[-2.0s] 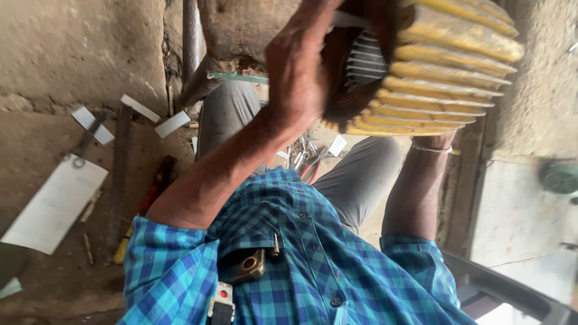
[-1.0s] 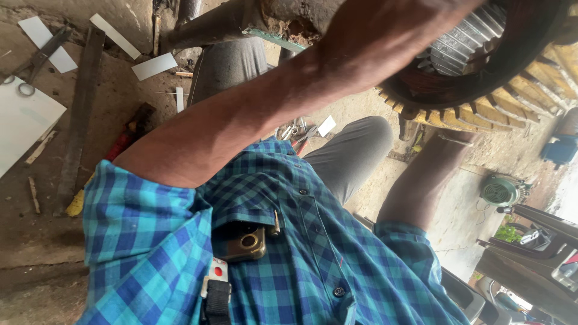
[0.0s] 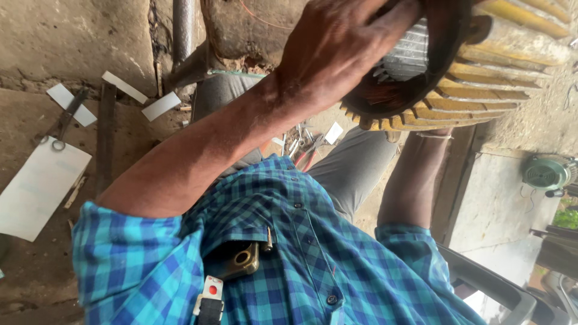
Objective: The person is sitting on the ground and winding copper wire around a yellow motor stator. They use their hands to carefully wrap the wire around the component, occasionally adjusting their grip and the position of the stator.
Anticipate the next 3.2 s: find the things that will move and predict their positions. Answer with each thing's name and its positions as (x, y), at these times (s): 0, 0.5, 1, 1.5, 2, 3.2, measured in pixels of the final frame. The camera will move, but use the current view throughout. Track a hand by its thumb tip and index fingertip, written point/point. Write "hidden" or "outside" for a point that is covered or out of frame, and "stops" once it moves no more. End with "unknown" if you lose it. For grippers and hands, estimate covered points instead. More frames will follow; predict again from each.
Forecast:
yellow finned motor stator: (452, 54) (445, 52) (447, 47) (445, 49) (436, 52) (431, 54)
left hand: (386, 19)/outside (351, 25)/outside (363, 15)/outside (381, 18)/(398, 4) (343, 13)/outside outside
right hand: (483, 84)/(465, 49) (495, 74)/(472, 37) (486, 76)/(468, 41) (464, 85)/(451, 53) (459, 95)/(454, 59) (400, 87)/(434, 68)

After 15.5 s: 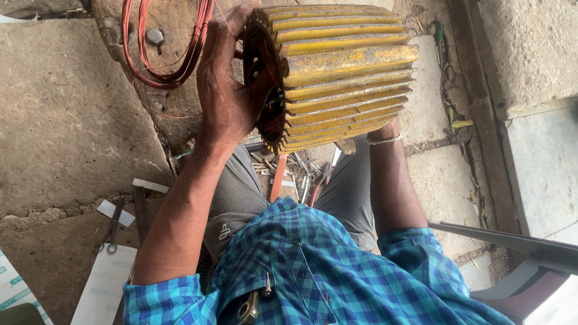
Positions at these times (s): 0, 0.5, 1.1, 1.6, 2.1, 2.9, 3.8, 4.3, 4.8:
yellow finned motor stator: (327, 76) (327, 76) (329, 76) (327, 74) (327, 74) (333, 73) stops
left hand: (279, 62)/(248, 14) (280, 62)/(250, 15) (265, 58)/(249, 18) (274, 61)/(248, 15) (276, 60)/(250, 14) (278, 59)/(255, 11) (288, 56)/(257, 10) (291, 59)/(257, 14) (287, 61)/(256, 23)

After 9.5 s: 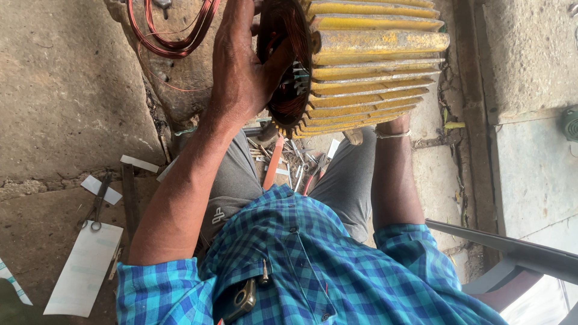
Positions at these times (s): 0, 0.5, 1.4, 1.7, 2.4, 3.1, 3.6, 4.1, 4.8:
yellow finned motor stator: (350, 58) (349, 58) (349, 57) (349, 57) (347, 57) (322, 68) stops
left hand: (298, 39)/outside (295, 39)/outside (295, 39)/outside (296, 38)/outside (294, 39)/outside (274, 38)/outside (270, 32)/outside (270, 34)/outside (279, 43)/outside
right hand: (377, 64)/(378, 46) (378, 64)/(377, 47) (377, 65)/(376, 48) (377, 64)/(375, 49) (377, 66)/(373, 52) (372, 57)/(365, 59) stops

